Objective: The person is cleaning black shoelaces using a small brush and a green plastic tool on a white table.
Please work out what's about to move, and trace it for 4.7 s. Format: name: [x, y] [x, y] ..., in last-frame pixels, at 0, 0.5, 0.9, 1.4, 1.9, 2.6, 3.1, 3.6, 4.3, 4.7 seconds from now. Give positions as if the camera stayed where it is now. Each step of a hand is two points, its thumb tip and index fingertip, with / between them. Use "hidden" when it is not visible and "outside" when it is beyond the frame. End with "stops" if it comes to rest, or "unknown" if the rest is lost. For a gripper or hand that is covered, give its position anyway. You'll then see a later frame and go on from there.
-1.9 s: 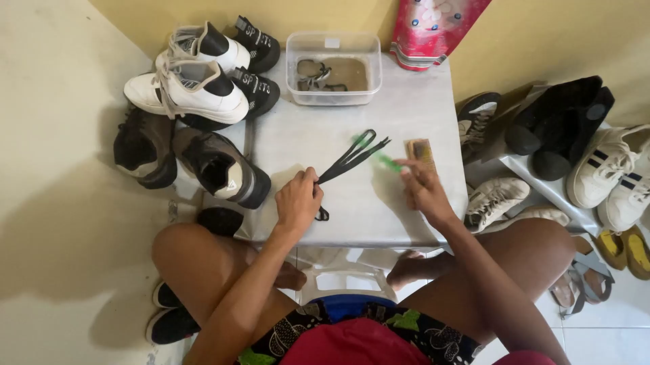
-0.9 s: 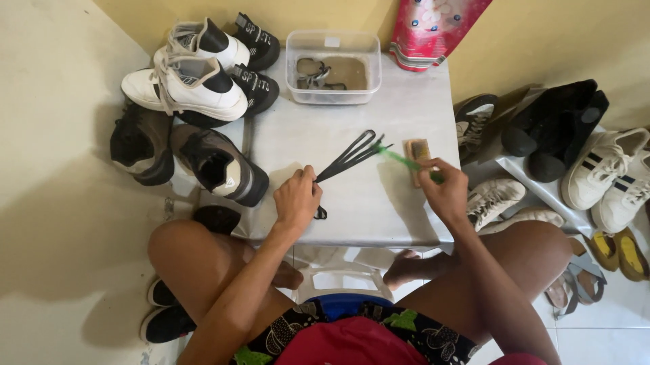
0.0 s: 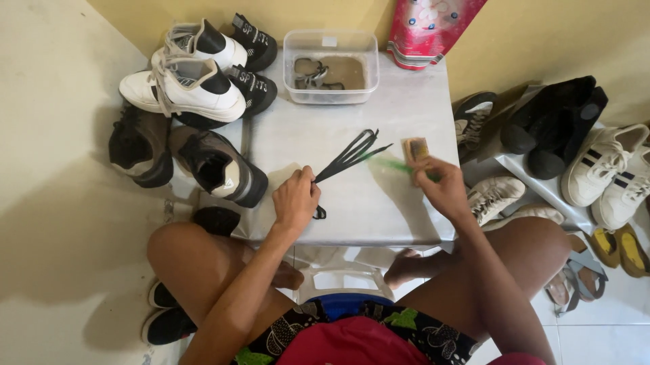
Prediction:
green toothbrush: [400, 167] [400, 156] [381, 173] [389, 167] [375, 174] [390, 156] [380, 175] [371, 173] [377, 164] [383, 167]
right hand: [414, 173]/[406, 169] [414, 168]/[406, 162] [395, 179]/[386, 173] [401, 176]/[401, 180] [394, 181]/[389, 180] [403, 167]/[402, 167] [392, 180]/[389, 179] [386, 179]/[381, 180] [390, 174]/[392, 173] [395, 170]/[396, 169]

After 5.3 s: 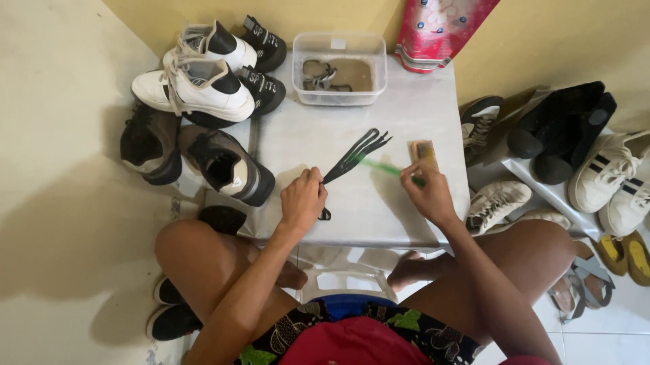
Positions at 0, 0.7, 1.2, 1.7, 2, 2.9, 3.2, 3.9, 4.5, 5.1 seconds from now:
green toothbrush: [390, 169] [396, 154] [383, 163] [378, 179] [384, 176] [391, 170] [385, 175] [398, 157] [394, 158] [382, 175]
right hand: [402, 174]/[404, 174] [413, 162]/[412, 161] [401, 174]/[399, 169] [396, 181]/[393, 178] [397, 177]/[396, 174] [403, 174]/[401, 175] [398, 178]/[397, 175] [414, 164]/[413, 160] [411, 166]/[405, 168] [397, 178]/[393, 177]

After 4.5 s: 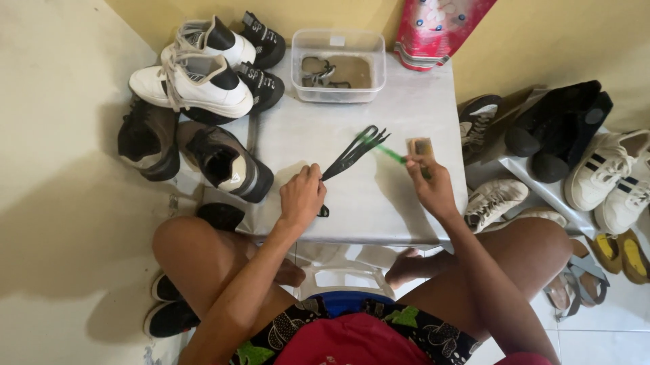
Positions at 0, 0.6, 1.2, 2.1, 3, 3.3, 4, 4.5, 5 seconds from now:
green toothbrush: [393, 155] [381, 171] [368, 177] [380, 169] [390, 163] [385, 170] [392, 160] [386, 171] [386, 166]
right hand: [410, 163]/[403, 165] [395, 175]/[391, 174] [394, 183]/[384, 180] [406, 181]/[392, 174] [418, 177]/[403, 170] [412, 179]/[398, 174] [418, 178]/[406, 171] [411, 177]/[400, 176] [415, 172]/[404, 168]

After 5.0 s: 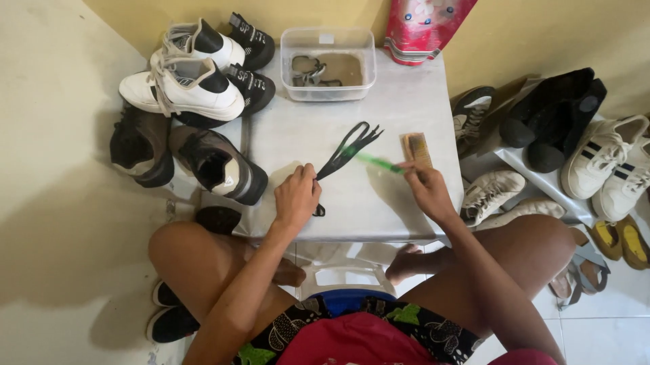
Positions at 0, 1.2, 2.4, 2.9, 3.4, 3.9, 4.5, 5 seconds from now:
green toothbrush: [379, 163] [376, 166] [376, 162] [378, 160] [382, 151] [372, 167] [382, 153] [388, 149]
right hand: [408, 169]/[396, 165] [400, 177]/[391, 171] [401, 171]/[393, 172] [405, 165]/[396, 180] [405, 166]/[395, 165] [396, 174]/[389, 171] [407, 164]/[394, 162] [409, 160]/[405, 170]

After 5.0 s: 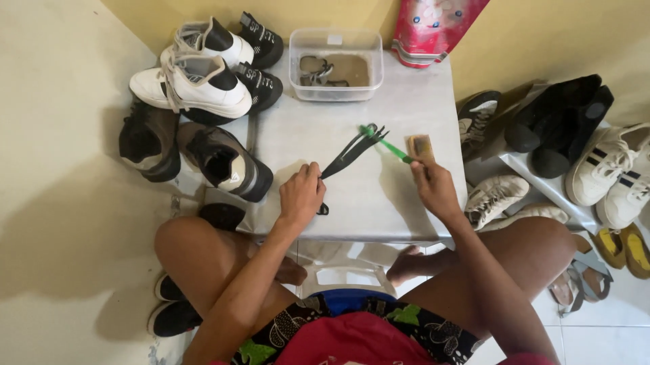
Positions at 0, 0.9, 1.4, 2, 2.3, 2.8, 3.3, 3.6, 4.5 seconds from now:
green toothbrush: [394, 150] [394, 159] [391, 167] [402, 161] [406, 162] [402, 160] [413, 156] [414, 156] [409, 153]
right hand: [415, 162]/[410, 172] [415, 164]/[410, 171] [418, 168]/[410, 172] [430, 166]/[423, 170] [432, 168]/[426, 169] [428, 166]/[422, 167] [438, 164]/[433, 164] [437, 165]/[430, 164] [433, 164]/[430, 163]

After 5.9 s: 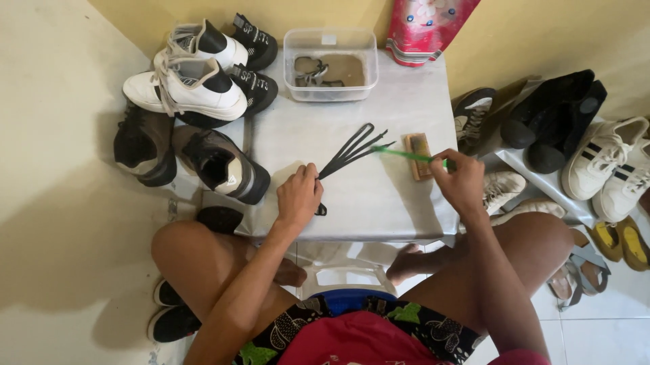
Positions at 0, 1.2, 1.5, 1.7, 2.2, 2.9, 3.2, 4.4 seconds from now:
green toothbrush: [412, 156] [393, 145] [401, 141] [401, 150] [401, 147] [392, 152] [397, 135] [379, 166]
right hand: [436, 161]/[430, 161] [414, 158]/[406, 161] [423, 154]/[415, 155] [415, 159]/[413, 162] [430, 156]/[422, 157] [413, 160]/[406, 163] [422, 155]/[416, 157] [399, 178]/[398, 174]

